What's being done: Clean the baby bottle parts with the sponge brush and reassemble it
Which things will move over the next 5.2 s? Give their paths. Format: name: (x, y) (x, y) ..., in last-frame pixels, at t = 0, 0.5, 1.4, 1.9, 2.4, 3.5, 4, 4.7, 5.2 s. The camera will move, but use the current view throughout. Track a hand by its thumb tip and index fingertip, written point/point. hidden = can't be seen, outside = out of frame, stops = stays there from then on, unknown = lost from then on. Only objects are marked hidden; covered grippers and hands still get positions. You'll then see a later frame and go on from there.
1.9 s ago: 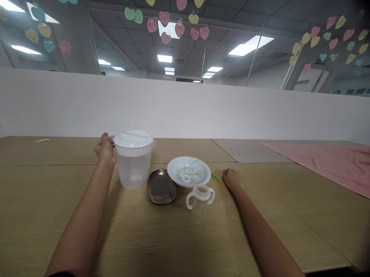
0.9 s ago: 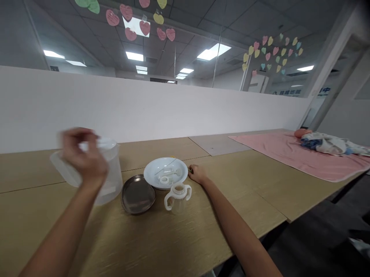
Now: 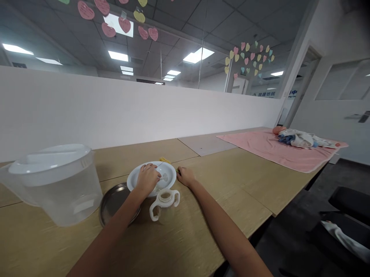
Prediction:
yellow sponge brush with green handle: (166, 162) (178, 157) (168, 162) (167, 160) (170, 163) (168, 165) (175, 159) (173, 160) (170, 162)
bottle straw with disc and white weight: (156, 173) (158, 171) (150, 168) (147, 157) (152, 157) (151, 154) (137, 164) (117, 204) (107, 218)
left hand: (158, 178)/(161, 178) (157, 172)/(161, 174) (151, 166)/(153, 164) (151, 155)/(148, 154) (153, 153)/(155, 150) (151, 151)/(153, 149) (140, 159)/(144, 156) (125, 187)/(121, 184) (141, 178)/(142, 177)
right hand: (176, 173)/(178, 174) (185, 167)/(185, 169) (178, 169)/(180, 172) (178, 168)/(179, 171) (181, 168)/(180, 170) (181, 169)/(180, 170) (185, 167)/(182, 167) (184, 168)/(182, 168) (182, 169)/(180, 169)

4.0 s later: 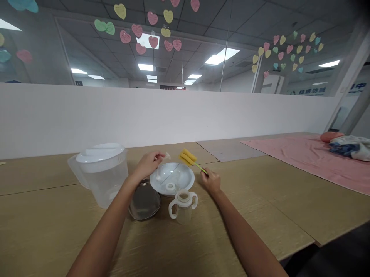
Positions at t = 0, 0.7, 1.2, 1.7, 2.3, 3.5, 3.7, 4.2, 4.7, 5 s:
yellow sponge brush with green handle: (194, 162) (192, 163) (189, 165) (187, 166) (189, 165) (194, 176) (193, 168) (190, 164) stops
bottle straw with disc and white weight: (162, 162) (142, 196) (134, 207) stops
clear bottle cap: (181, 180) (181, 180) (181, 180) (179, 178) (170, 163) (192, 175) (188, 164) (172, 156) (146, 187) (143, 190)
left hand: (163, 159)/(166, 157) (149, 183)/(146, 180) (163, 176)/(163, 176) (170, 184)/(177, 183) (174, 167)/(171, 156) (193, 168)/(191, 167) (190, 167)/(186, 154) (170, 162)/(173, 153) (154, 185)/(148, 182) (150, 191)/(146, 186)
right hand: (204, 171)/(201, 171) (203, 172)/(201, 171) (201, 173)/(199, 173) (200, 174)/(199, 174) (200, 173)/(199, 175) (201, 172)/(200, 178) (203, 171)/(202, 175) stops

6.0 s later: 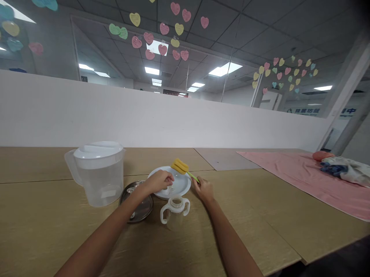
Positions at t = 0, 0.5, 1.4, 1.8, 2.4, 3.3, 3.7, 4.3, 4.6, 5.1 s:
baby bottle with white handles: (175, 212) (175, 212) (175, 212) (175, 212) (175, 212) (175, 212) (175, 212) (178, 212) (179, 197) (154, 162)
clear silicone nipple: (172, 183) (171, 166) (140, 200) (140, 205) stops
white bottle collar ring: (165, 190) (165, 190) (165, 190) (165, 190) (169, 169) (144, 196) (140, 207) stops
left hand: (171, 183)/(173, 183) (169, 163)/(169, 160) (140, 200)/(144, 196) (153, 188)/(154, 187) (171, 172)/(170, 173) (145, 199)/(146, 193) (141, 209)/(142, 202) (179, 222)/(180, 208) (179, 208)/(183, 189) (162, 171)/(159, 156)
right hand: (193, 179)/(196, 185) (193, 179)/(195, 184) (194, 177)/(196, 183) (194, 178)/(196, 184) (194, 178)/(196, 184) (194, 179)/(197, 185) (194, 179)/(197, 184) (194, 179)/(197, 185) (197, 177)/(198, 181) (197, 174)/(193, 175)

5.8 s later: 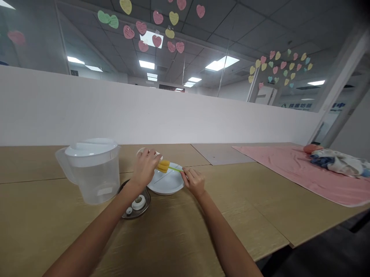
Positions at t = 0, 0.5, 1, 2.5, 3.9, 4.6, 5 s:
yellow sponge brush with green handle: (169, 167) (166, 171) (169, 165) (181, 164) hidden (186, 185) (186, 185)
baby bottle with white handles: (147, 159) (155, 169) (148, 160) hidden (175, 212) stops
bottle straw with disc and white weight: (129, 209) (129, 209) (129, 209) (129, 209) hidden (153, 160) (157, 161)
thin wire straw brush: (162, 178) (162, 178) (162, 178) (162, 178) (166, 171) (167, 169) (172, 160)
left hand: (151, 162)/(161, 158) (159, 170)/(166, 161) (150, 164)/(157, 154) unknown
right hand: (183, 173)/(182, 169) (174, 175)/(173, 171) (183, 169)/(187, 173) (187, 182)/(187, 185) (168, 168)/(168, 167) (170, 168)/(166, 169) (176, 158)/(172, 159)

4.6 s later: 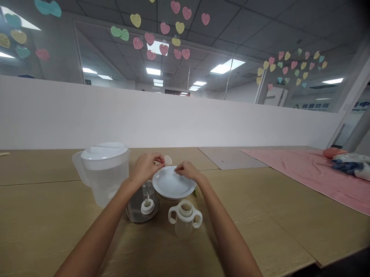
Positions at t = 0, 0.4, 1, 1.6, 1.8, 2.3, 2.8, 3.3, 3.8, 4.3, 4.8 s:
bottle straw with disc and white weight: (162, 164) (165, 166) (163, 163) (173, 164) (174, 165) (174, 168) (177, 166) (177, 168) (175, 168) (177, 169) (178, 168)
thin wire straw brush: (175, 174) (180, 164) (174, 187) (193, 147) (191, 147) (183, 150) (179, 152) (180, 155) (180, 154) (184, 156) (189, 154)
left hand: (165, 164)/(164, 164) (169, 165)/(167, 165) (166, 162)/(165, 163) (173, 164)/(171, 161) (174, 165)/(173, 161) (180, 167)/(180, 164) (181, 165)/(185, 165) (180, 164)/(183, 163) (179, 164)/(182, 164) (182, 167)/(185, 168) (181, 166)/(183, 170)
right hand: (178, 172)/(174, 173) (185, 163)/(180, 164) (176, 183)/(174, 186) (186, 142)/(182, 159) (183, 144)/(180, 160) (180, 144)/(178, 156) (180, 145)/(178, 157) (179, 145)/(176, 154) (181, 149)/(177, 149) (188, 145)/(180, 145) (199, 139)/(194, 132)

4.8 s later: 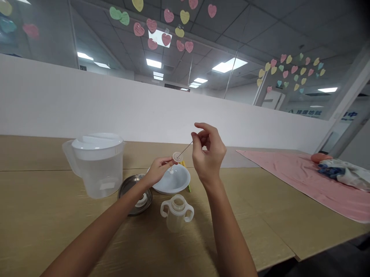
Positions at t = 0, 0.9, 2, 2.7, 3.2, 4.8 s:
thin wire straw brush: (186, 148) (181, 144) (176, 146) (172, 150) (196, 145) (175, 159)
left hand: (177, 161)/(178, 165) (177, 163)/(180, 164) (178, 160)/(181, 160) (174, 156)/(177, 156) (178, 161)/(180, 162) (172, 165)/(176, 167)
right hand: (197, 134)/(193, 126) (183, 137)/(177, 141) (174, 142)/(170, 141) (170, 145)/(167, 148) (213, 127)/(207, 130) (171, 162)/(170, 161)

